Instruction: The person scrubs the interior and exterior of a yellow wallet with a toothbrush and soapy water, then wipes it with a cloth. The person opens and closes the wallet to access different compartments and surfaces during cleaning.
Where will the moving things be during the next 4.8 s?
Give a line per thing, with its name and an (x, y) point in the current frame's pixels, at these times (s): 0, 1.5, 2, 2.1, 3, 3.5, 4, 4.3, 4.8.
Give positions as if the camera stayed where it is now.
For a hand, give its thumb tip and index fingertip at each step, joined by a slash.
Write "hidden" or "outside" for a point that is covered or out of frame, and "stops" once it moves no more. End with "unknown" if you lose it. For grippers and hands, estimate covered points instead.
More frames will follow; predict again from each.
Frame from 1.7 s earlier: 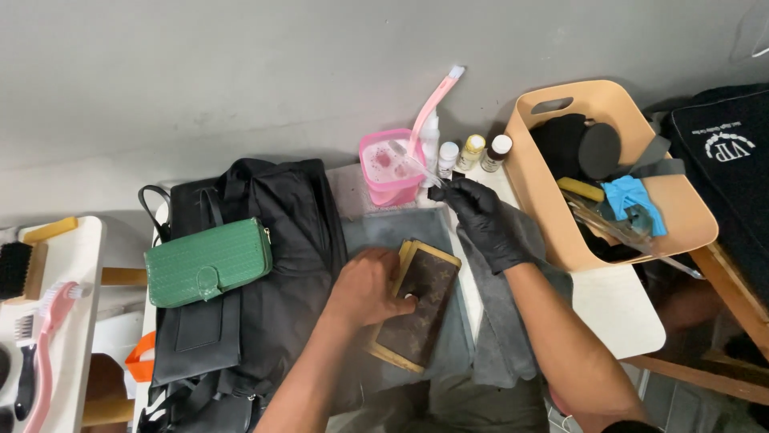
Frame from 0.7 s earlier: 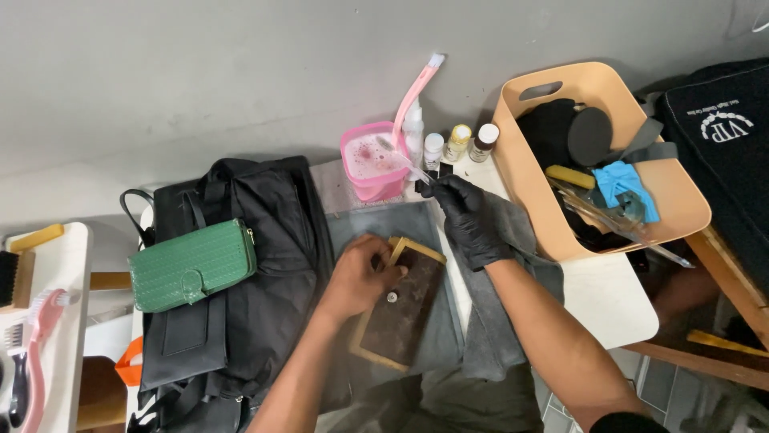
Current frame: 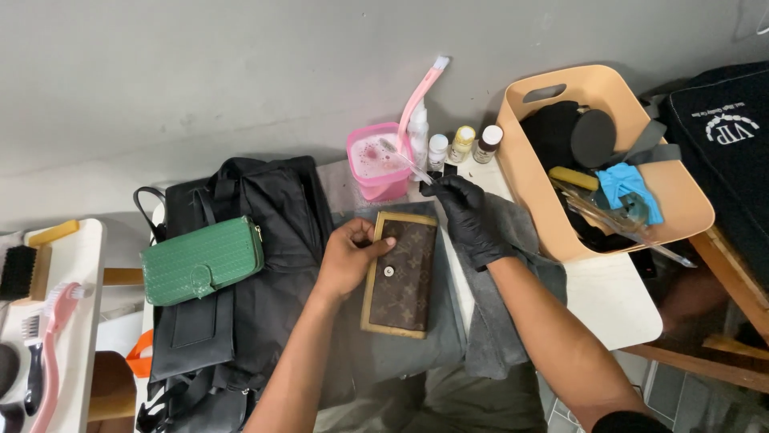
clear toothbrush: (421, 173) (437, 233) (436, 233) (432, 254) (435, 244) (438, 228) (436, 242) (437, 229) (437, 238)
left hand: (393, 243)/(378, 245) (373, 217)/(390, 224) (370, 215)/(390, 225) (369, 215)/(389, 225) (371, 212)/(389, 226) (389, 243)/(392, 229) (391, 270)/(388, 228) stops
right hand: (433, 186)/(434, 182) (449, 240)/(447, 229) (448, 240)/(444, 228) (443, 259)/(439, 245) (443, 251)/(441, 235) (449, 234)/(446, 223) (442, 247)/(442, 234) (447, 234)/(447, 224) (445, 241)/(444, 229)

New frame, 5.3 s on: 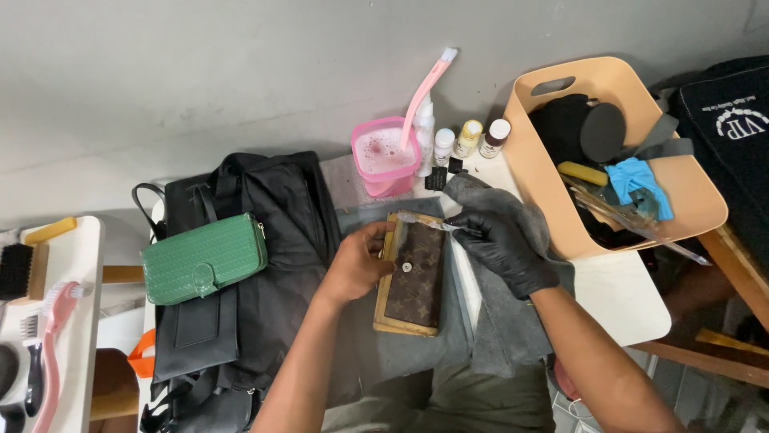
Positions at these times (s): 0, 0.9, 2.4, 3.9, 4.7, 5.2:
clear toothbrush: (441, 225) (441, 235) (444, 235) (431, 290) (426, 317) (426, 298)
left hand: (398, 266)/(396, 225) (395, 267)/(393, 225) (397, 269)/(395, 227) (381, 250)/(397, 224) (393, 258)/(392, 223) (390, 259)/(390, 222)
right hand: (453, 229)/(451, 218) (453, 240)/(450, 232) (456, 243)/(454, 234) (445, 296)/(441, 291) (439, 320)/(436, 317) (444, 303)/(436, 301)

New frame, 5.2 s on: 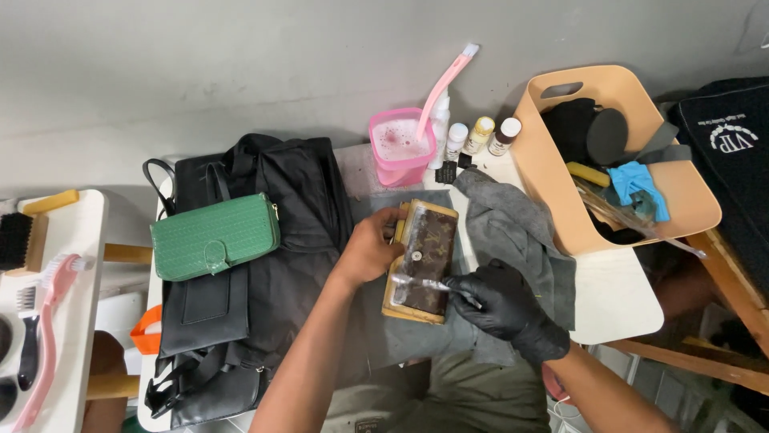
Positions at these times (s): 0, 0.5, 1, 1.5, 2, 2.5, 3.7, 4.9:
clear toothbrush: (437, 285) (438, 304) (447, 288) (449, 282) (448, 294) (449, 277) (450, 292) (448, 295)
right hand: (455, 290)/(448, 288) (454, 309)/(450, 306) (464, 294)/(460, 288) (465, 288)/(463, 283) (465, 301)/(467, 291) (463, 284)/(463, 277) (467, 293)/(466, 287) (466, 301)/(466, 292)

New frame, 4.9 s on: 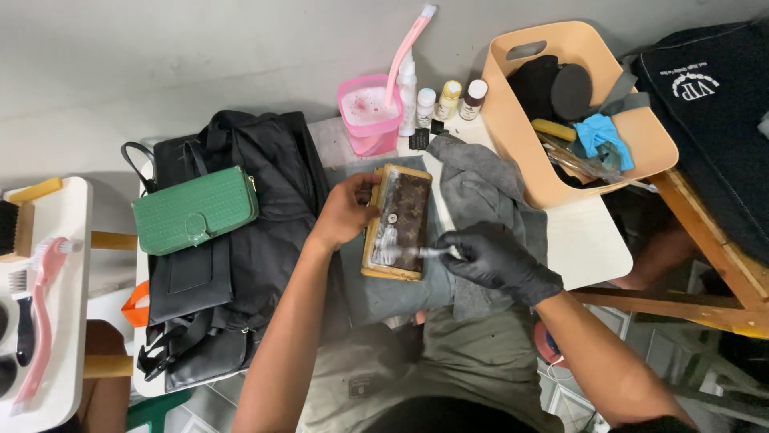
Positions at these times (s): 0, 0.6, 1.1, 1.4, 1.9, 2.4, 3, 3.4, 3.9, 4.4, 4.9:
clear toothbrush: (424, 253) (424, 258) (425, 257) (424, 257) (420, 266) (423, 254) (425, 249) (425, 253) (430, 230) (428, 240) (429, 246)
right hand: (441, 257)/(441, 248) (445, 261)/(441, 253) (446, 262)/(442, 255) (448, 263)/(445, 256) (432, 273)/(430, 264) (438, 259)/(435, 253) (448, 255)/(445, 247) (447, 252)/(445, 242) (447, 239)/(447, 233) (450, 246)/(445, 236) (449, 247)/(447, 237)

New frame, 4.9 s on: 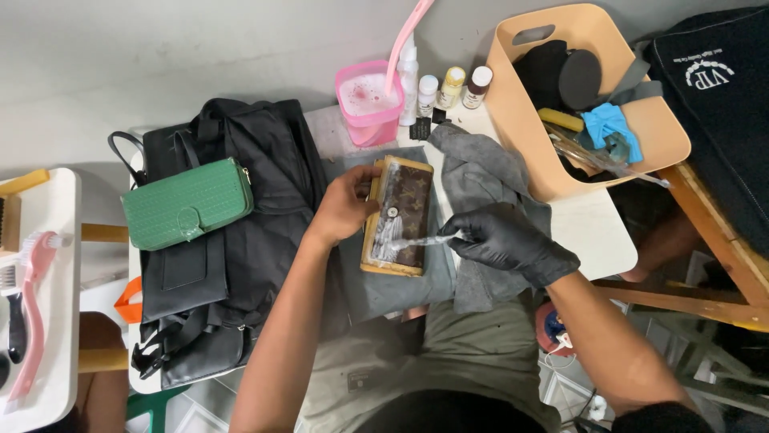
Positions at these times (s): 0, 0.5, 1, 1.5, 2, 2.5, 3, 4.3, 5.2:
clear toothbrush: (430, 241) (432, 219) (433, 223) (433, 242) (433, 226) (434, 221) (433, 234) (431, 226) (433, 221)
right hand: (451, 241)/(449, 231) (450, 228)/(448, 218) (455, 227)/(449, 218) (449, 244)/(446, 235) (450, 227)/(445, 221) (451, 225)/(445, 218) (451, 235)/(448, 226) (448, 227)/(447, 219) (447, 227)/(443, 220)

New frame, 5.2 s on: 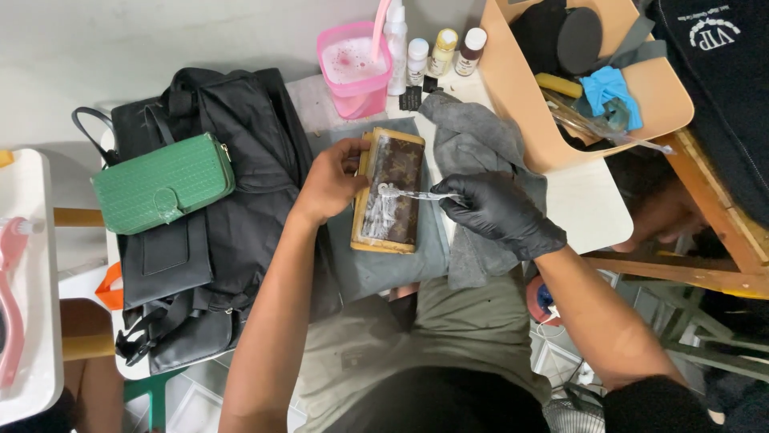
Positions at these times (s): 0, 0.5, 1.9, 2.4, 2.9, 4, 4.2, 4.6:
clear toothbrush: (424, 195) (421, 201) (409, 225) (406, 210) (418, 184) (427, 165) (430, 168) (433, 162)
right hand: (439, 200)/(434, 193) (438, 205)/(434, 197) (428, 234)/(417, 217) (419, 217)/(414, 207) (432, 191)/(427, 185) (442, 172)/(445, 168) (439, 170)/(437, 158) (445, 163)/(442, 150)

